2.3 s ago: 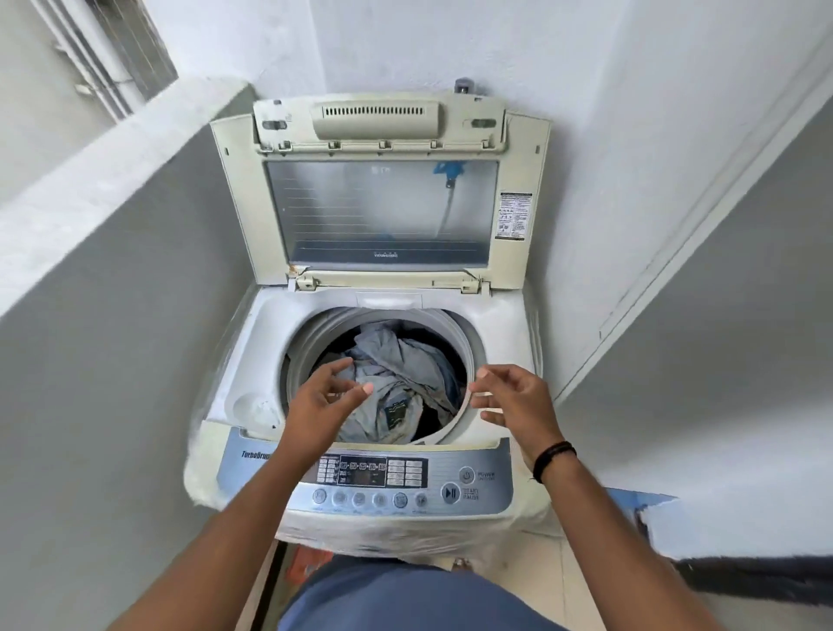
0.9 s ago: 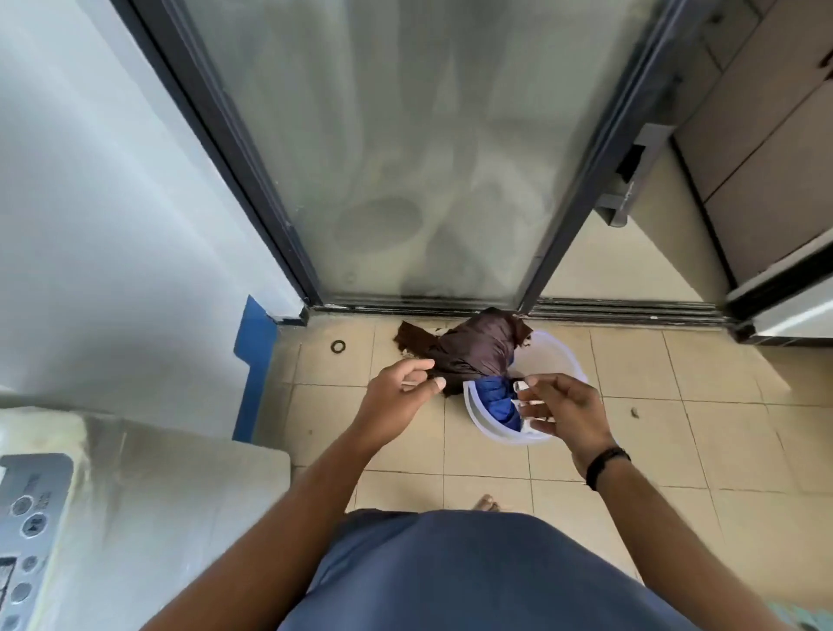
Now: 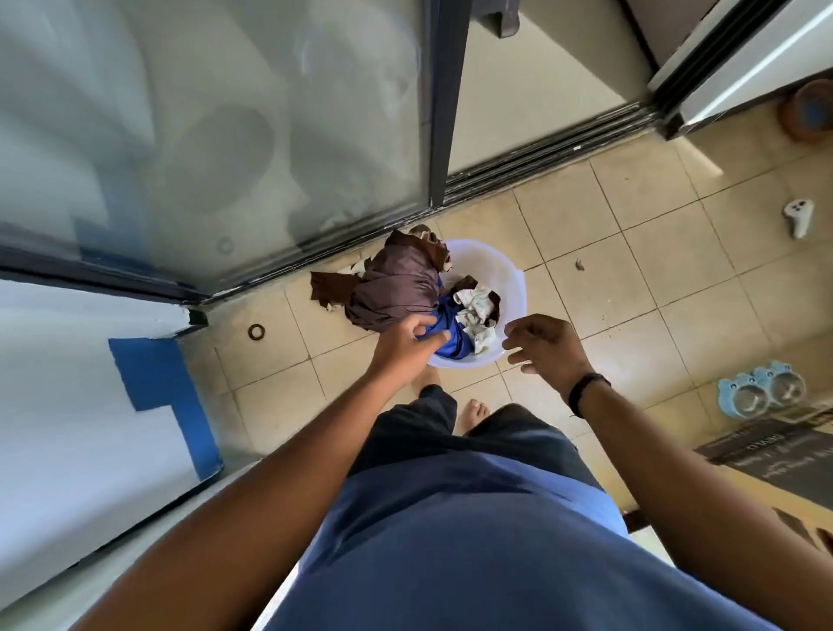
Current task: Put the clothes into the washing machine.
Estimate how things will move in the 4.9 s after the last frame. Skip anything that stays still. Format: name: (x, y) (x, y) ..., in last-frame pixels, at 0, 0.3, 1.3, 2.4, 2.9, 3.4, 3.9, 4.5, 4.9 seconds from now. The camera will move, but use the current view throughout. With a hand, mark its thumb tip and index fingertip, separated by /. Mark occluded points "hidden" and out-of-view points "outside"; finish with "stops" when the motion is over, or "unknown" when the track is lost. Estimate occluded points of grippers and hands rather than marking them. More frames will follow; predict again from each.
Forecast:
white cloth: (476, 316) (476, 316) (472, 299) (480, 305) (467, 271) (501, 244) (479, 274) (515, 264) (493, 252)
left hand: (448, 333)/(436, 322) (455, 327)/(441, 314) (454, 299)/(460, 291) (465, 301)/(449, 304) (431, 265)/(430, 263) (511, 259)/(478, 217) (470, 237)/(477, 245) (528, 288)/(498, 219) (499, 254)/(453, 249)
right hand: (512, 335)/(504, 336) (484, 323)/(480, 325) (481, 314)/(482, 306) (503, 288)/(506, 288) (519, 242)/(531, 249) (529, 208)/(516, 217) (498, 317)/(470, 241) (498, 209)/(476, 244) (516, 246)/(497, 189)

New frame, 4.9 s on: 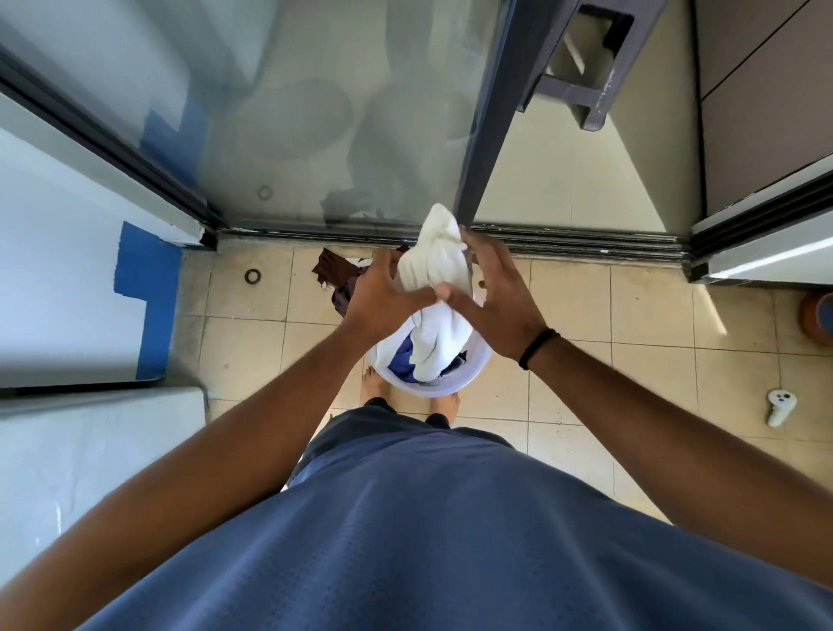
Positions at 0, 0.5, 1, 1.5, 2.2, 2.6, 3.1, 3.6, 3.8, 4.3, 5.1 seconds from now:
white cloth: (433, 289) (416, 317) (275, 341) (7, 522) outside outside outside outside outside outside outside
left hand: (437, 293)/(407, 273) (398, 278)/(395, 309) (278, 387)/(215, 343) (9, 566)/outside outside outside outside outside outside outside outside
right hand: (438, 288)/(454, 240) (413, 311)/(418, 251) (284, 285)/(291, 308) outside outside outside outside outside outside outside outside

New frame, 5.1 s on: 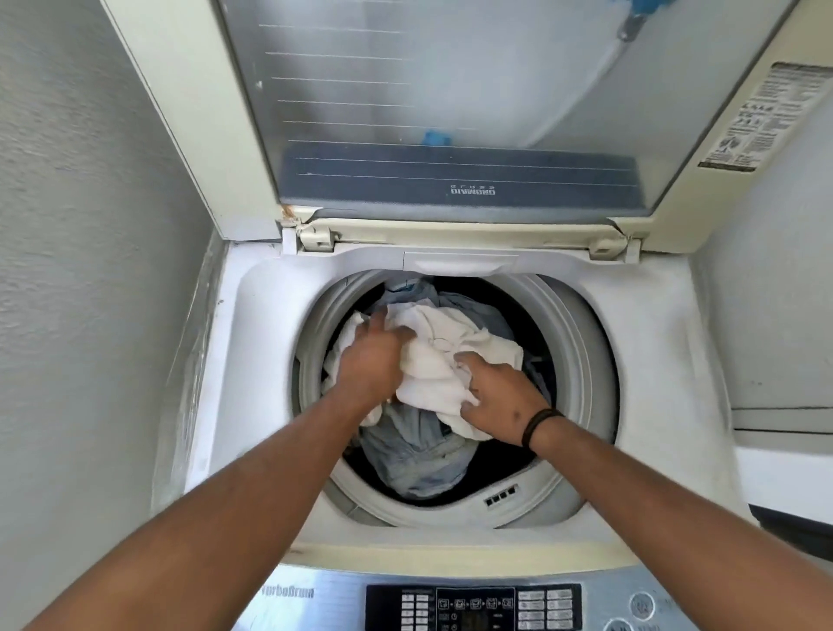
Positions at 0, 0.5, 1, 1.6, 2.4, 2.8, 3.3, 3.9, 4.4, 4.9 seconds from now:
white cloth: (429, 358) (428, 402) (431, 404) (433, 371) (426, 381) (450, 397) (450, 397) (450, 397) (450, 397) hidden
left hand: (390, 360)/(409, 328) (445, 342)/(444, 335) (422, 414)/(410, 376) (413, 387)/(408, 383) (404, 450)/(423, 352) (437, 449)/(425, 382) (497, 486)/(496, 474) outside outside outside
right hand: (464, 408)/(453, 371) (455, 433)/(438, 350) (431, 389)/(433, 342) (472, 371)/(467, 317) (445, 465)/(419, 372) (468, 434)/(477, 391) outside outside outside outside

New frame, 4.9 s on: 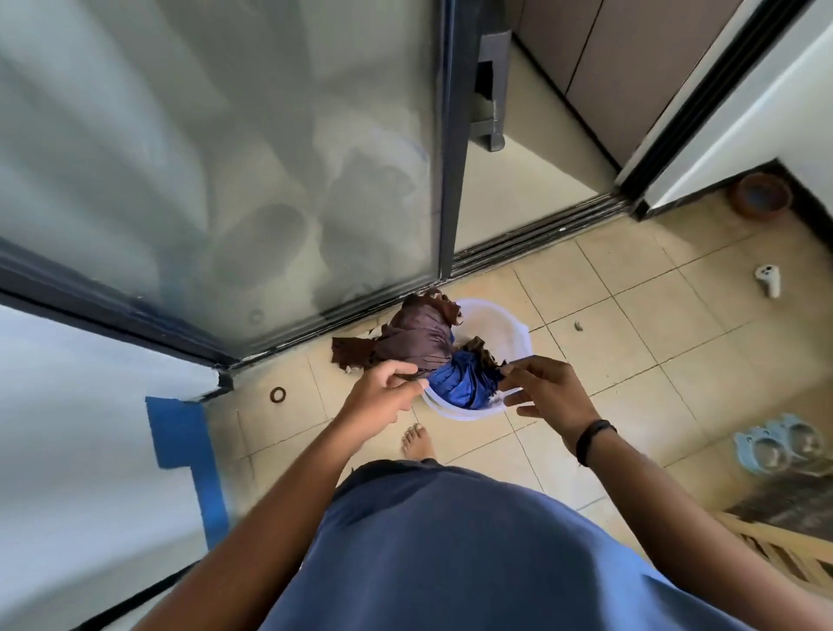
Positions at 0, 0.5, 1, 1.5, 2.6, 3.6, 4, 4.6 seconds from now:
blue curtain with eyelets: (462, 380) (462, 380) (462, 380) (470, 379) (483, 367) (499, 429) (502, 408) (492, 420)
left hand: (424, 382)/(419, 372) (438, 396)/(428, 396) (470, 379)/(462, 376) (459, 383)/(453, 375) (474, 385)/(480, 388) (498, 405)/(492, 408) (467, 387)/(466, 397) (457, 393)/(457, 401)
right hand: (513, 376)/(505, 378) (499, 361)/(495, 369) (487, 371)/(492, 381) (479, 378)/(482, 378) (505, 342)/(504, 340) (479, 397)/(488, 381) (488, 361)/(484, 361) (472, 347)/(470, 365)

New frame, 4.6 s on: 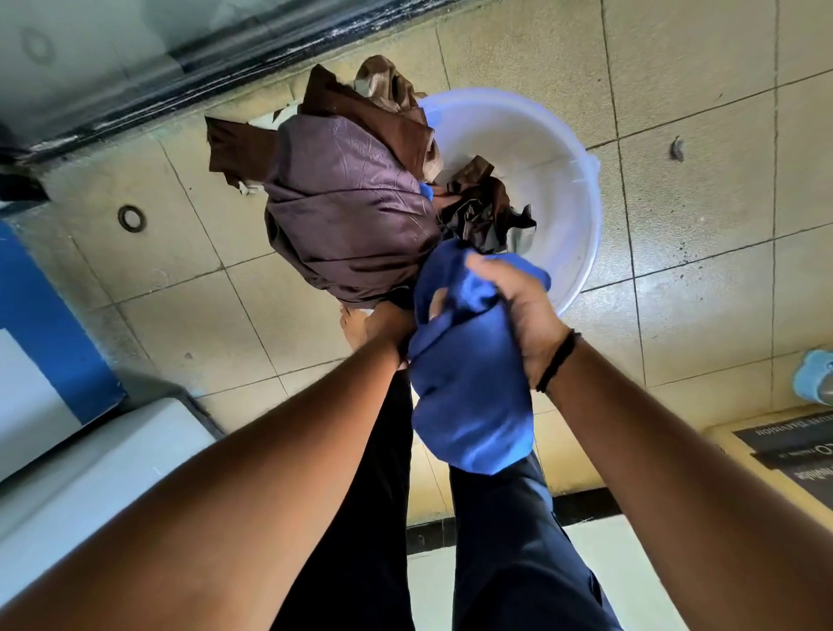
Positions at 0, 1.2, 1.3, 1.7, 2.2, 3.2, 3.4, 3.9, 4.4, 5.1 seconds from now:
blue curtain with eyelets: (471, 358) (472, 285) (462, 290) (480, 271) (496, 278) (484, 329) (487, 314) (459, 394) (479, 386) outside
brown and mauve curtain: (345, 195) (336, 180) (332, 173) (343, 154) (345, 160) (357, 183) (358, 185) (360, 202) (350, 217) (350, 217)
left hand: (413, 304)/(413, 311) (383, 305)/(355, 270) (358, 279)/(339, 243) (349, 230)/(332, 195) (353, 189)/(361, 184) (384, 231)/(382, 208) (398, 250)/(400, 229) (403, 263)/(373, 230) (390, 411)/(390, 429) outside
right hand: (451, 267)/(437, 305) (423, 280)/(436, 300) (417, 277)/(438, 295) (447, 305)/(465, 324) (401, 286)/(417, 271) (511, 340)/(495, 332) (407, 320)/(424, 273) (393, 475)/(371, 451) (437, 398)/(418, 395) outside

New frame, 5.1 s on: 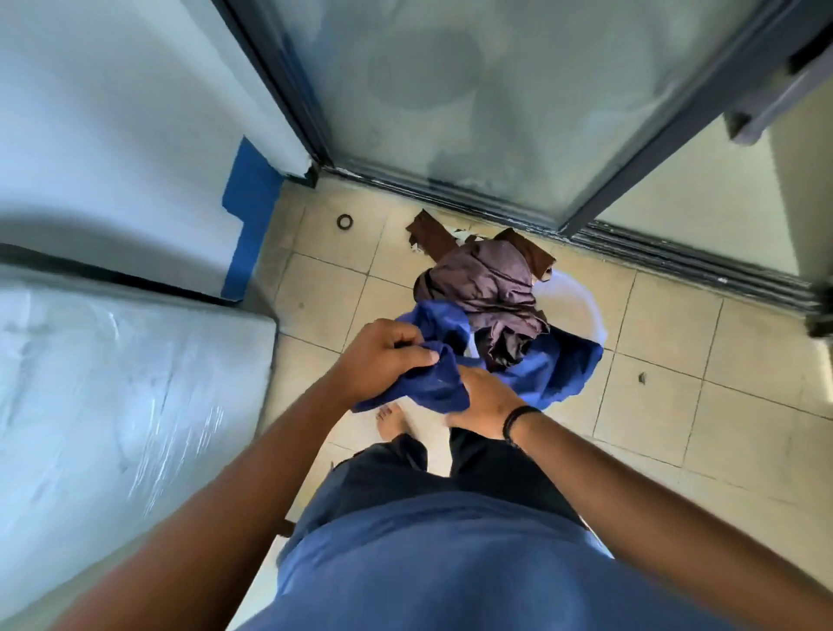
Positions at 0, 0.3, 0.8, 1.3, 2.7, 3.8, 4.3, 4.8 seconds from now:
blue curtain with eyelets: (469, 364) (336, 361) (245, 398) (296, 450) (287, 430) (370, 414) (293, 402) (286, 408)
left hand: (424, 356)/(397, 367) (184, 313)/(221, 312) (108, 328)/(124, 355) (265, 371)/(264, 400) (266, 399)/(267, 374) (337, 432)/(324, 346) (245, 348)/(248, 346) (264, 359)/(259, 289)
right hand: (440, 412)/(447, 381) (416, 385)/(428, 392) (283, 313)/(284, 320) (288, 415)/(311, 342) (265, 465)/(255, 361) (390, 363)/(380, 377) (317, 422)/(345, 332) (337, 309)/(326, 335)

